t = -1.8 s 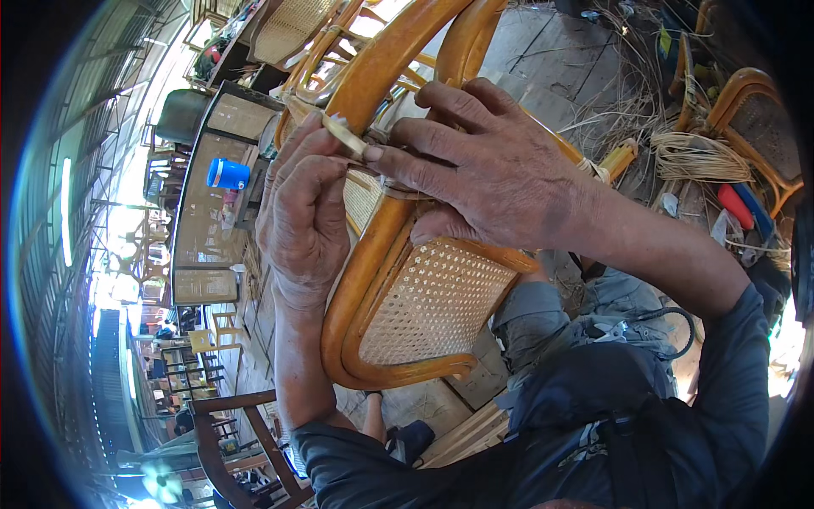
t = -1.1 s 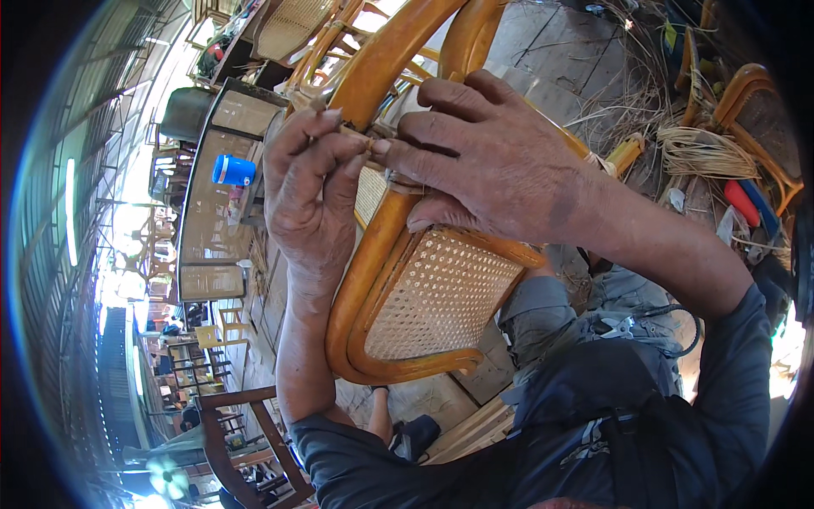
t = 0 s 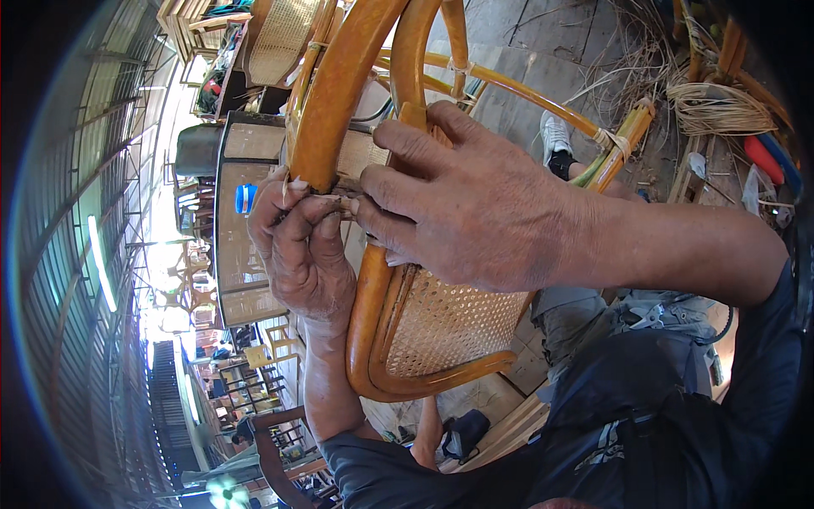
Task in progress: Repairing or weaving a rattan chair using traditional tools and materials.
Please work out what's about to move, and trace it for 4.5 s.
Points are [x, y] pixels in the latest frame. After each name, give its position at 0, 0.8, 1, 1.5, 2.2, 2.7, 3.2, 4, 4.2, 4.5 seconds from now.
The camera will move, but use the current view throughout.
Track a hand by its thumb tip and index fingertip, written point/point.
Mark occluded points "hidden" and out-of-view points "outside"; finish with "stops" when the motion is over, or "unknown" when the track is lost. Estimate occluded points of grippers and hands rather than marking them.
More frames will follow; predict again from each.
claw hammer: hidden hidden hidden [730, 285] [733, 292] [744, 332] [540, 186] [487, 174] [464, 186] [456, 195]
rattan binding strip: [333, 197] hidden hidden hidden [327, 173] [306, 160] [308, 157] [316, 134] stops
left hand: [334, 213]/[329, 200] [323, 195]/[320, 186] [263, 203]/[257, 193] [258, 193]/[246, 181] [343, 200]/[335, 190] [345, 207]/[337, 197] [351, 202]/[337, 195] [359, 198]/[345, 186] stops
right hand: [408, 237]/[397, 209] [421, 215]/[409, 191] [650, 143]/[649, 131] [721, 289]/[724, 289] [730, 298]/[728, 297] [758, 283]/[763, 262] [587, 276]/[582, 226] [527, 260]/[530, 215] [515, 255]/[519, 216] [513, 265]/[522, 226]

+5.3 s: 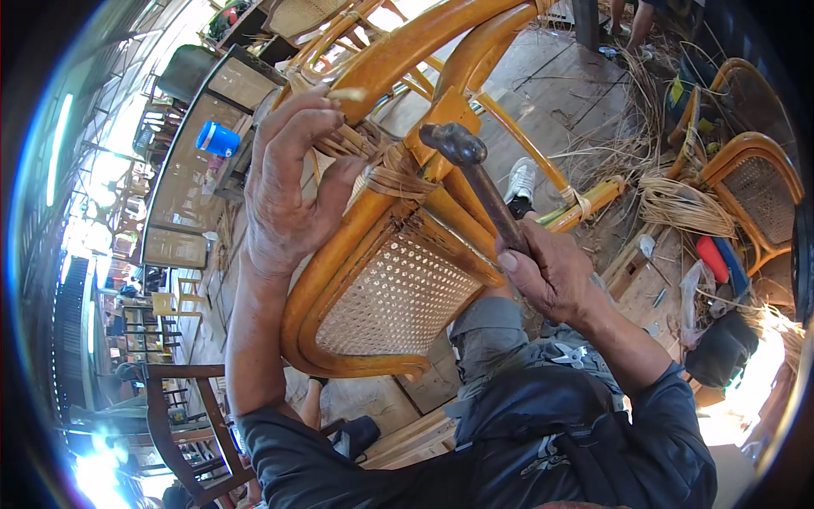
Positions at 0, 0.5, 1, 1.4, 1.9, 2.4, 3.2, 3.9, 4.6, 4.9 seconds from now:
claw hammer: [486, 193] [471, 199] [422, 183] [432, 164] [456, 190] [617, 221] [644, 366] stops
black-handled shears: [575, 358] [575, 358] [575, 358] [575, 358] [575, 358] [575, 358] [575, 358] [584, 352] [541, 134] [476, 108]
rattan binding strip: [343, 94] [345, 97] [342, 86] [352, 86] [368, 83] [310, 106] [311, 121] [343, 134] [393, 125] [400, 123]
left hand: [351, 152]/[337, 110] [320, 154]/[320, 113] [328, 144]/[335, 117] [319, 151]/[339, 119] [316, 147]/[337, 113] [314, 161]/[302, 108] [331, 93]/[324, 88] [359, 108]/[335, 87] [360, 117]/[351, 87] [370, 112]/[342, 92]
right hand: [500, 262]/[513, 247] [486, 260]/[498, 249] [451, 250]/[456, 233] [451, 239]/[461, 232] [460, 254]/[474, 250] [609, 252]/[600, 257] [644, 388]/[647, 389] [588, 373]/[596, 340] [568, 166]/[579, 122] [520, 116]/[538, 84]

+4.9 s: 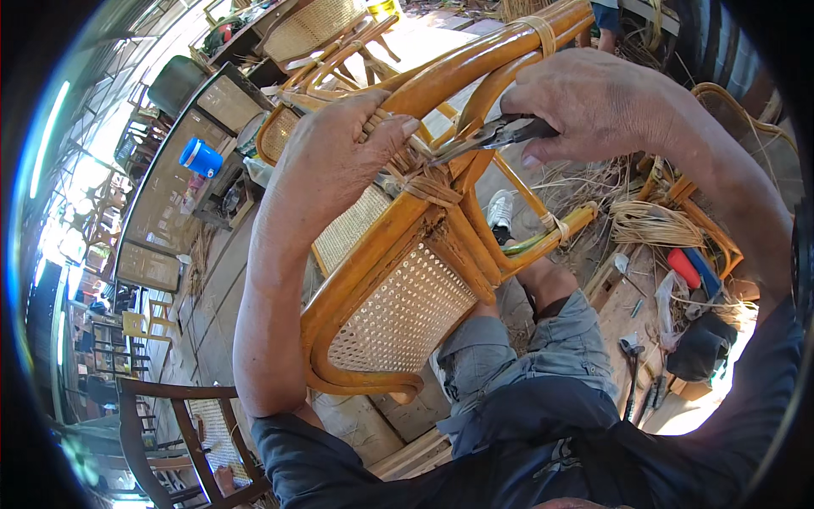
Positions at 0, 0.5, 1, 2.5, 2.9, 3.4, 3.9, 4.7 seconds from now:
black-handled shears: [501, 134] [573, 203] [615, 376] stops
yellow-handled cutting pliers: hidden hidden hidden [629, 352] [621, 367] [652, 354] [623, 347] [619, 342]
wide silver strip of brad nails: hidden hidden hidden hidden [625, 334] [615, 318] [609, 308] [611, 317]
rattan binding strip: [402, 150] [379, 168] hidden hidden [371, 146] stops
left hand: [415, 127]/[378, 109] [373, 132]/[359, 115] [302, 97]/[289, 73] [606, 336]/[607, 331] [616, 339]/[619, 333] [617, 325]/[616, 323] [613, 312]/[611, 313] [616, 318]/[611, 324]
right hand: [531, 143]/[544, 118] [587, 235]/[589, 202] [602, 385]/[618, 379] [627, 374]/[635, 365] [630, 373]/[636, 365] [639, 368]/[635, 359] [622, 361]/[623, 359] [622, 360]/[622, 350]

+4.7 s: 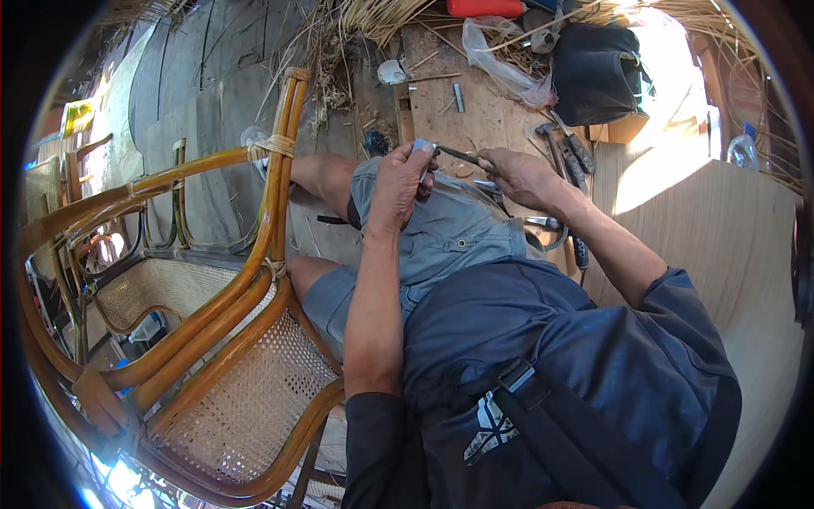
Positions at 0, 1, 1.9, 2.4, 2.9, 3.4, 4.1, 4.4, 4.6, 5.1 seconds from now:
yellow-handled cutting pliers: [468, 158] [467, 157] [514, 134] [508, 142] hidden hidden [509, 175] stops
wide silver strip of brad nails: [424, 150] [424, 148] hidden hidden hidden hidden [487, 151] stops
left hand: [430, 146]/[433, 155] [432, 145]/[435, 156] [462, 130]/[462, 147] [500, 152]/[500, 159] [514, 153]/[507, 147] [532, 160]/[533, 152] [240, 507]/[234, 492] [165, 488]/[156, 474] [172, 485]/[161, 483] outside
right hand: [491, 174]/[483, 161] [488, 177]/[481, 161] [518, 157]/[526, 152] [509, 139]/[504, 142] [519, 127]/[526, 125] [534, 141]/[539, 144] [503, 199]/[502, 195] [563, 161]/[558, 138] [551, 153]/[552, 143] [541, 147]/[546, 145]

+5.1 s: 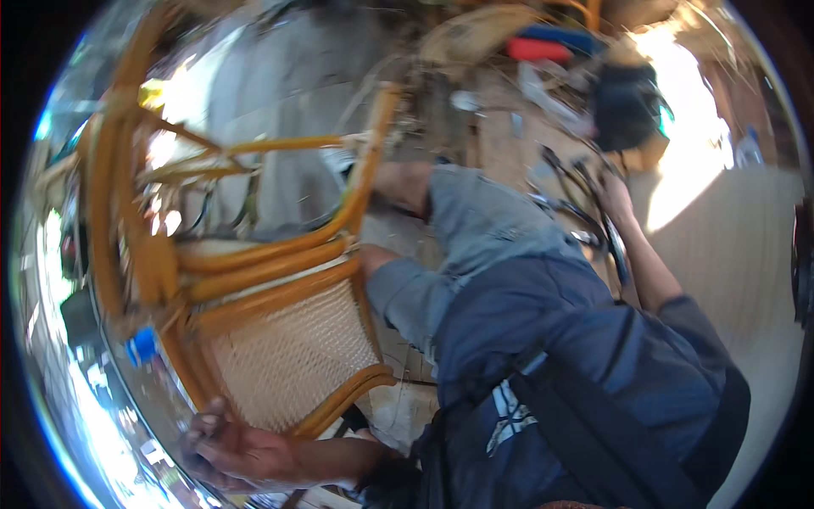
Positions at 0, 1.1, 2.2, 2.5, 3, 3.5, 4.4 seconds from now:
yellow-handled cutting pliers: [563, 174] [595, 184] [538, 167] [539, 166] [541, 165] [543, 168] [535, 180]
left hand: [202, 447]/[193, 424] [487, 149]/[478, 149] [505, 150]/[503, 156] [506, 149]/[505, 155] [508, 147]/[505, 153] [509, 148]/[511, 154] [502, 157]/[505, 163]
right hand: [596, 181]/[601, 182] [582, 207]/[579, 202] [550, 188]/[549, 182] [550, 189]/[551, 182] [549, 190]/[551, 180] [544, 191]/[552, 187] [538, 204]/[544, 198]

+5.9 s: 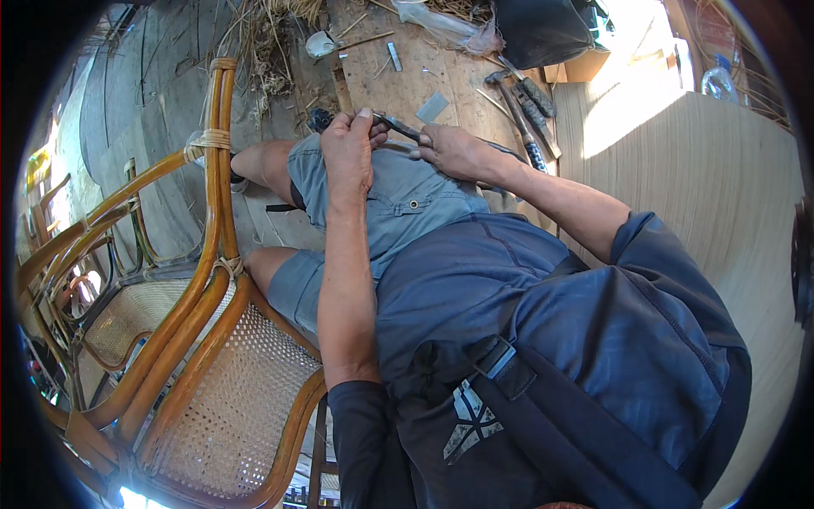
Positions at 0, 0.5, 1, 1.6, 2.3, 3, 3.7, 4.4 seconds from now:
yellow-handled cutting pliers: [408, 131] [407, 122] [423, 121] [431, 113] [437, 114] [436, 113] [447, 113] [508, 102]
left hand: [365, 109]/[369, 114] [370, 110]/[368, 112] [331, 111]/[332, 108] [377, 116]/[378, 115] [390, 124]/[390, 132] [393, 124]/[395, 130] [407, 109]/[405, 105] [415, 100]/[415, 104]
right hand: [415, 150]/[431, 143] [419, 134]/[429, 135] [433, 150]/[425, 146] [456, 127]/[447, 110] [470, 117]/[454, 103] [466, 116]/[448, 100] [463, 127]/[468, 115] [418, 97]/[419, 104]

